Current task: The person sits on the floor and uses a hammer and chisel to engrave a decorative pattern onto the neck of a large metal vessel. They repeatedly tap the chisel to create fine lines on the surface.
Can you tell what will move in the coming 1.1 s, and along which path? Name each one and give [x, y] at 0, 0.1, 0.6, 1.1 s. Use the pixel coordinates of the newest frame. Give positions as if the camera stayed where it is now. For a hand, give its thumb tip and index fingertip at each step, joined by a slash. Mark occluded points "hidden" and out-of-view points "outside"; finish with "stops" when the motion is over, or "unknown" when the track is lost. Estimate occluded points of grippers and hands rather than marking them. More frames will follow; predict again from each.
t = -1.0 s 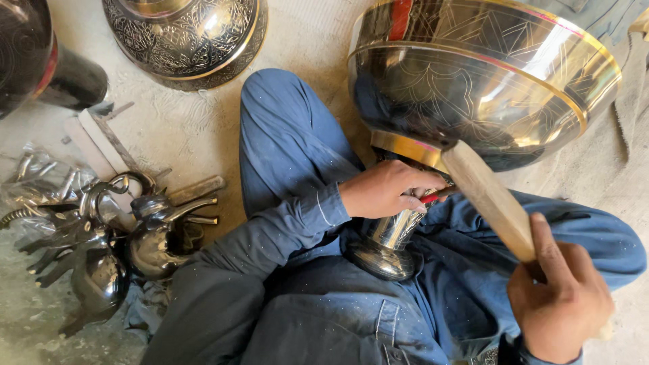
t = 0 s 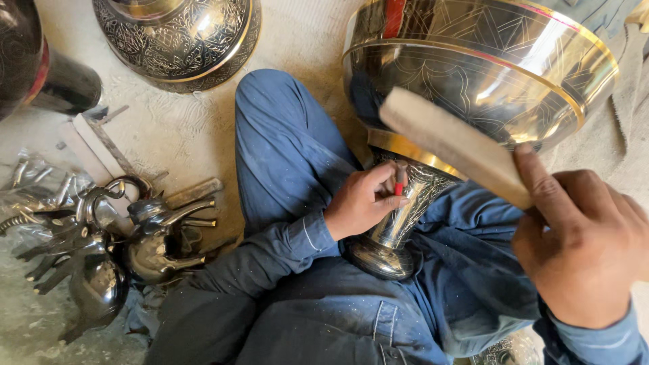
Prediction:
wooden mallet stick: [461, 152] [440, 174] [455, 172] [483, 179]
small red-handled chisel: [400, 186] [396, 187] [404, 188] [416, 189]
left hand: [406, 202]/[400, 187] [405, 201]/[398, 188] [409, 204]/[410, 185] [413, 204]/[420, 172]
right hand: [534, 215]/[515, 157] [528, 218]/[496, 159] [535, 224]/[507, 169] [548, 243]/[542, 188]

